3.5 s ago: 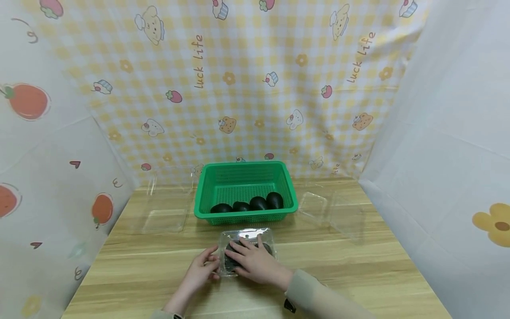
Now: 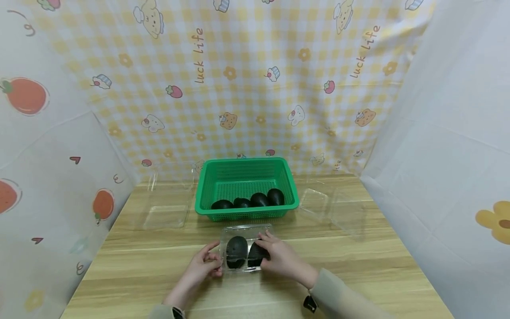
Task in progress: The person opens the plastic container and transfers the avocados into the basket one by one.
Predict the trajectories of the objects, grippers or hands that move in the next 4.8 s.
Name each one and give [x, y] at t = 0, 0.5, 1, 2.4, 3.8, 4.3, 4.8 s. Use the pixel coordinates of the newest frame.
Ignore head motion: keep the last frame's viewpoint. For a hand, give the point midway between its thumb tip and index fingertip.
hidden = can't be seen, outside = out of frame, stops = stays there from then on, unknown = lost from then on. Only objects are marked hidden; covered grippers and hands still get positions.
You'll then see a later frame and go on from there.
clear plastic clamshell container: [247, 249] [246, 251] [247, 254] [254, 258] [255, 251] stops
dark avocado: [237, 251] [237, 251] [235, 255] [238, 251] [234, 239] stops
dark avocado: [257, 254] [257, 254] [257, 267] [245, 275] [231, 264] stops
left hand: [216, 253] [215, 254] [211, 254] [214, 260] [210, 245] [209, 241] [209, 241]
right hand: [256, 252] [256, 247] [257, 231] [291, 233] [292, 256] [294, 259] [295, 259]

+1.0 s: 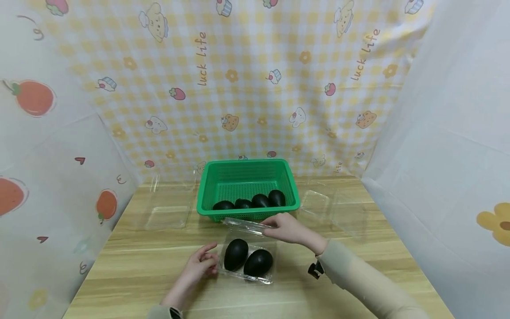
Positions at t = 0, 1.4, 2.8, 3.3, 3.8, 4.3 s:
dark avocado: [236, 254] [240, 251] [235, 239] stops
dark avocado: [258, 263] [246, 274] [232, 264] stops
left hand: [212, 254] [216, 260] [211, 245] [211, 241] stops
right hand: [258, 231] [292, 234] [292, 256] [295, 259] stops

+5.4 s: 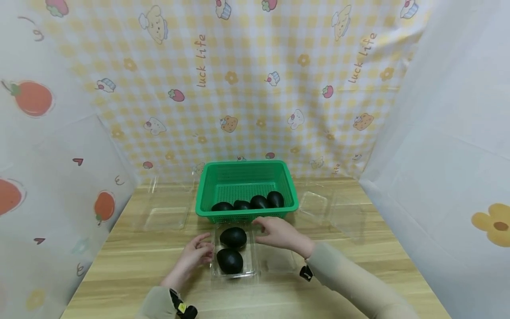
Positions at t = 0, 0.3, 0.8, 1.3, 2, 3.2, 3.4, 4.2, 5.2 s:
right hand: [250, 233] [236, 239] [228, 242] [226, 245] [225, 246] [227, 245] [227, 244] [227, 243] [231, 239]

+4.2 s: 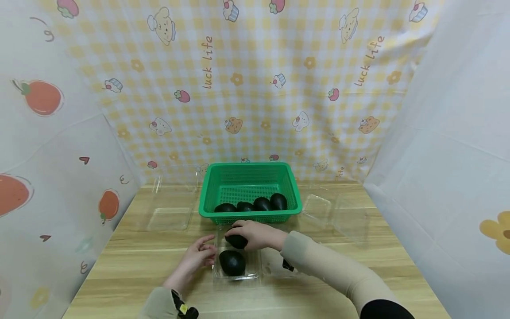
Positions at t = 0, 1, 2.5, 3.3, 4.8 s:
dark avocado: [237, 239] [241, 237] [248, 203] [239, 189] [233, 194]
right hand: [230, 244] [235, 241] [242, 205] [233, 192] [227, 194]

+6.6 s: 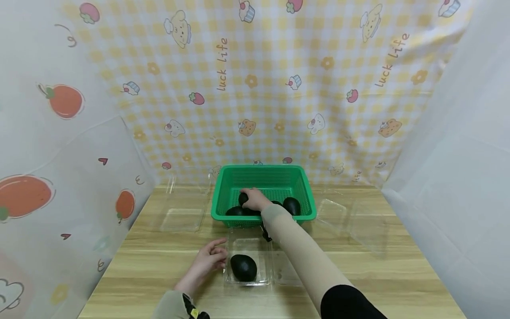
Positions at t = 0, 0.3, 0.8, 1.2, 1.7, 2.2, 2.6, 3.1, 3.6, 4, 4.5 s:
right hand: [237, 198] [237, 199] [238, 198] [241, 199] [235, 217] [237, 255] [235, 263] [232, 267] [231, 267] [232, 265] [235, 262]

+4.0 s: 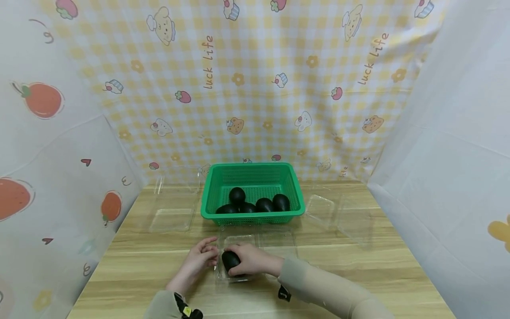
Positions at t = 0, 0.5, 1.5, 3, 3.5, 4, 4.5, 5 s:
dark avocado: [232, 262] [234, 258] [241, 246] [250, 213] [252, 202] [252, 192] stops
right hand: [223, 263] [225, 259] [231, 247] [241, 214] [243, 201] [244, 192] stops

